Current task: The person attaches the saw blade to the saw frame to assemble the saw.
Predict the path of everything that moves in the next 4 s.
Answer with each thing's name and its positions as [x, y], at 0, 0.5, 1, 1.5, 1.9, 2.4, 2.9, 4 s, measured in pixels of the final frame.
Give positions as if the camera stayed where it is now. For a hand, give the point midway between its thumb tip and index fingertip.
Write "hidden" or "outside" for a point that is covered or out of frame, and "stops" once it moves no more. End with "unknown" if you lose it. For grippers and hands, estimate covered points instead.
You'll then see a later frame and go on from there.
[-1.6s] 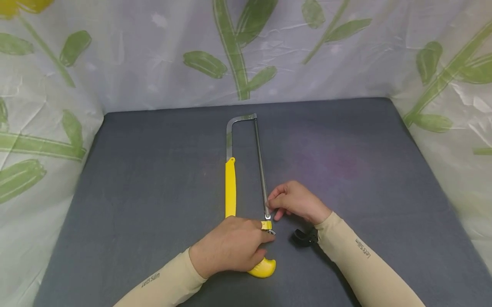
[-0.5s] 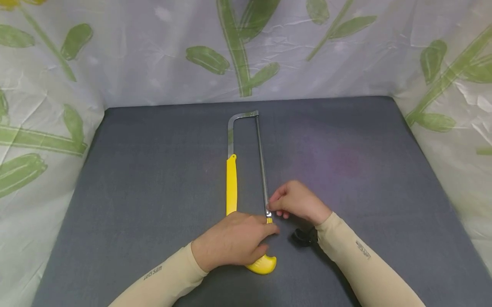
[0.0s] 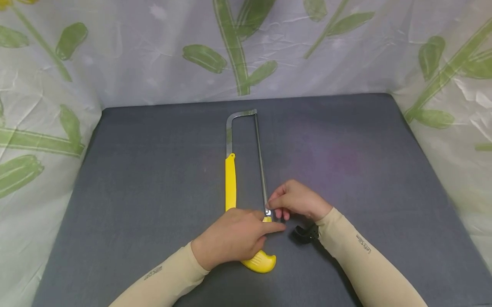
left hand: [265, 233] [265, 229] [265, 234] [259, 234] [251, 233] [263, 229] [253, 236] [228, 210]

